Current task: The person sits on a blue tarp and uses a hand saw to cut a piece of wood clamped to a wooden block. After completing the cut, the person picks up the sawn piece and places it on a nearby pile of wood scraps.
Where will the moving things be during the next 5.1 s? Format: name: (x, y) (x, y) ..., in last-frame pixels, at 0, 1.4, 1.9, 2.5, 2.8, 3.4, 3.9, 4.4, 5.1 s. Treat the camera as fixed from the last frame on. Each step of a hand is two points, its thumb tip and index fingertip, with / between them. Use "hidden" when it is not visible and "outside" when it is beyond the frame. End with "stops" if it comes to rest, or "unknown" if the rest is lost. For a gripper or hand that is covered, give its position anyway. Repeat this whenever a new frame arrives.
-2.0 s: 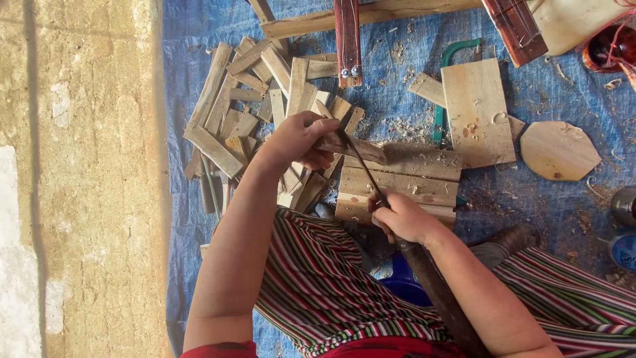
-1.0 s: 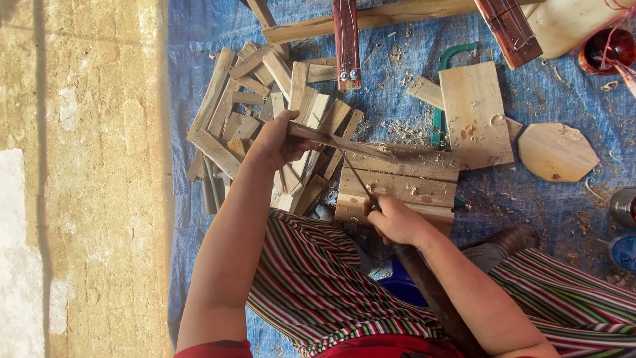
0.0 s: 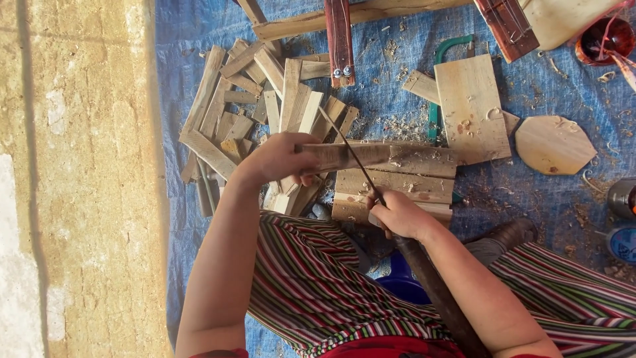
long-handled hooked knife: (407, 245) (414, 242) (416, 236) (414, 226) (421, 223) (421, 227) (433, 226) (454, 224) (429, 225)
left hand: (319, 160)/(324, 151) (302, 157)/(304, 149) (309, 163)/(300, 144) (318, 162)/(313, 146) (319, 160)/(314, 144) (318, 156)/(309, 158) (315, 162)/(312, 158) (308, 172)/(305, 162) (311, 174)/(315, 159)
right hand: (375, 211)/(368, 210) (377, 208)/(376, 211) (385, 203)/(379, 201) (382, 181)/(387, 157) (389, 178)/(390, 157) (384, 179)/(399, 153) (397, 174)/(402, 145) (423, 166)/(431, 152) (395, 175)/(392, 162)

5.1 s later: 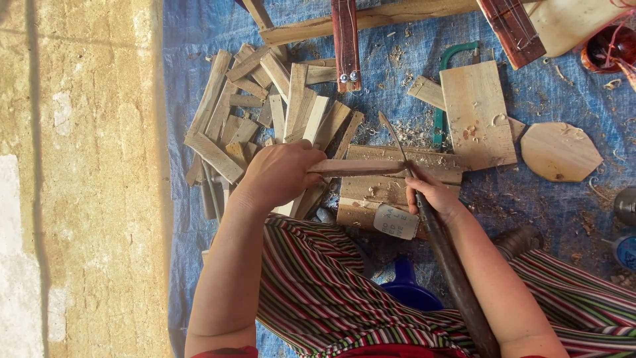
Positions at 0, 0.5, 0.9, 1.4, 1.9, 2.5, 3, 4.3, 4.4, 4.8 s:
short wooden slat with an angled end: (348, 167) (348, 171) (316, 157) (313, 169) (319, 169) (320, 171) (323, 171) (347, 155) (352, 156) (347, 152)
long-handled hooked knife: (437, 230) (461, 232) (437, 238) (438, 234) (462, 247) (460, 226) (457, 230) (413, 257) stops
left hand: (321, 178)/(325, 162) (323, 165)/(317, 162) (303, 153)/(298, 155) (303, 149)/(299, 153) (323, 150)/(310, 152) (324, 151)/(310, 150) (327, 153)/(311, 147) (336, 160)/(323, 143) (334, 166)/(318, 151) (334, 162)/(317, 148)
right hand: (404, 179)/(401, 166) (431, 182)/(438, 160) (398, 196)/(411, 173) (396, 207)/(409, 180) (405, 194)/(393, 170) (392, 185)/(391, 186) (422, 172)/(419, 165) (375, 220)/(374, 224) (373, 216)/(370, 221) (375, 216)/(373, 219)

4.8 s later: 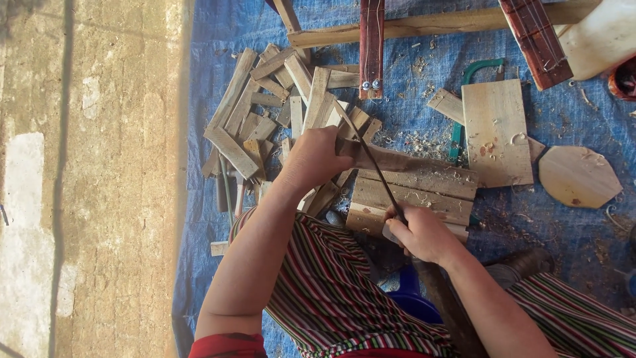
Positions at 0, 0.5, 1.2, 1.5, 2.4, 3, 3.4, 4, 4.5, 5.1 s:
short wooden slat with an angled end: (368, 156) (353, 159) (358, 165) (356, 164) (357, 169) (351, 164) (348, 163) (353, 162) stops
long-handled hooked knife: (424, 264) (428, 264) (435, 257) (428, 260) (419, 269) (420, 269) (428, 263) (424, 261) (431, 255) (428, 255)
left hand: (354, 165)/(338, 150) (362, 171)/(343, 159) (346, 172)/(336, 157) (339, 170)/(330, 156) (349, 177)/(326, 154) (350, 164)/(326, 151) (345, 164)/(322, 147) (345, 170)/(327, 146) (348, 163)/(331, 145) (357, 168)/(344, 139)
right hand: (390, 222)/(387, 225) (394, 218)/(389, 223) (404, 213)/(410, 236) (394, 217)/(396, 225) (376, 225)/(387, 247) (382, 225)/(387, 239) (396, 219)/(396, 228) (394, 218)/(395, 229) (398, 211)/(406, 239) (399, 215)/(396, 220)

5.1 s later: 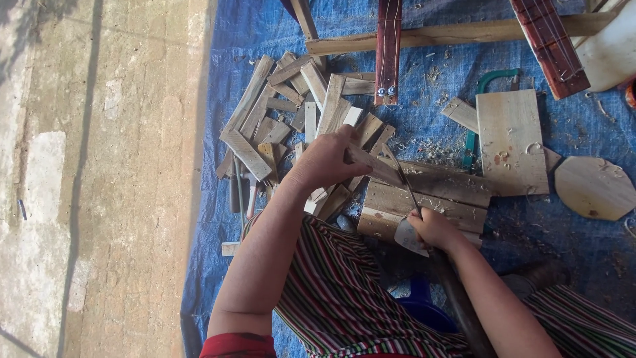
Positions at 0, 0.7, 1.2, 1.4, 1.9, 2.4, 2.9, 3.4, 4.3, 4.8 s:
long-handled hooked knife: (439, 261) (446, 257) (436, 262) (434, 268) (439, 268) (438, 262) (441, 260) (444, 258) (436, 265) (432, 276)
left hand: (370, 170)/(357, 141) (359, 170)/(361, 144) (358, 168)/(359, 145) (356, 169)/(360, 148) (357, 167)/(359, 146) (359, 167)/(361, 146) (354, 167)/(357, 146) (358, 171)/(361, 149) (354, 173)/(361, 151) (362, 170)/(357, 150)
right hand: (409, 219)/(407, 224) (418, 217)/(414, 221) (405, 220)/(398, 221) (401, 228)/(394, 227) (404, 223)/(399, 228) (408, 223)/(402, 228) (414, 221)/(407, 224) (415, 219)/(409, 225) (403, 221)/(401, 227) (398, 233)/(396, 234)

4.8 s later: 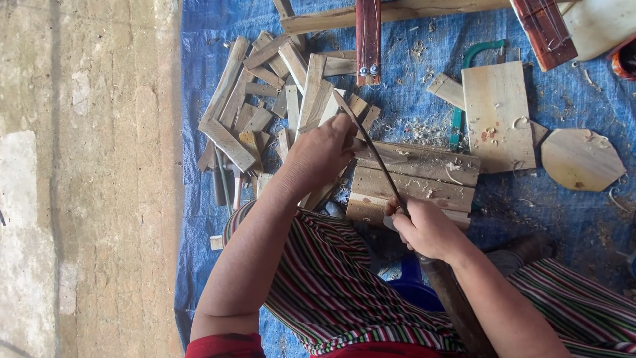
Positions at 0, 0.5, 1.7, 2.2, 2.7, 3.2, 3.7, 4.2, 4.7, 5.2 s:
short wooden slat with an angled end: (364, 150) (357, 150) (359, 160) stops
long-handled hooked knife: (429, 261) (425, 260) (435, 255) (433, 250) (437, 246) (418, 267) (422, 266) (421, 265) (421, 268) (427, 254)
left hand: (353, 157)/(346, 136) (355, 160)/(334, 141) (350, 167)/(333, 150) (347, 158)/(323, 149) (349, 157)/(323, 148) (351, 152)/(330, 145) (335, 163)/(334, 152) (341, 166)/(333, 156) (341, 163)/(329, 151) (338, 166)/(327, 154)
right hand: (393, 219)/(391, 220) (387, 221)/(381, 223) (401, 212)/(397, 216) (399, 210)/(396, 215) (404, 207)/(404, 210) (379, 224)/(375, 227) (382, 224)/(386, 236) (386, 230)/(384, 235) (382, 231)/(386, 239) (390, 215)/(391, 220)

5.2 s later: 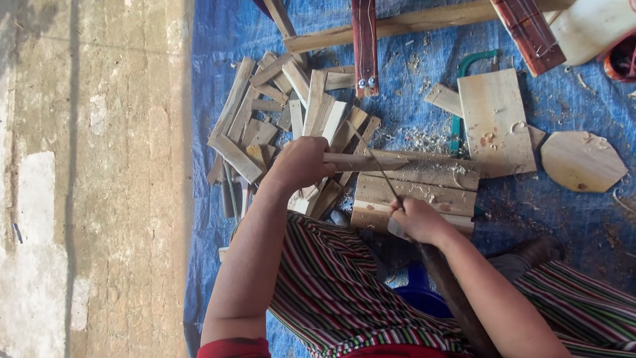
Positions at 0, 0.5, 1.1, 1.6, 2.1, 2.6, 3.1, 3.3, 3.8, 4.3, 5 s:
short wooden slat with an angled end: (355, 162) (354, 162) (351, 162) (350, 162) (348, 163) (349, 166) (350, 165) (347, 166) (342, 165) stops
long-handled hooked knife: (430, 253) (434, 253) (443, 248) (443, 250) (443, 253) (434, 255) (437, 255) (426, 260) (414, 267) (411, 267) (419, 255)
left hand: (339, 169)/(329, 158) (339, 167)/(327, 158) (341, 168)/(328, 159) (347, 168)/(325, 158) (342, 169)/(326, 158) (346, 175)/(329, 156) (341, 162)/(318, 154) (342, 154)/(323, 156) (335, 162)/(335, 159) (329, 160)/(323, 156) (326, 159)/(322, 154)
right hand: (392, 216)/(394, 221) (400, 210)/(395, 215) (412, 209)/(415, 220) (411, 212)/(417, 224) (412, 215)/(418, 232) (403, 219)/(404, 233) (406, 218)/(407, 232) (394, 219)/(390, 222) (379, 229)/(375, 235) (376, 234)/(373, 245) (387, 217)/(384, 220)

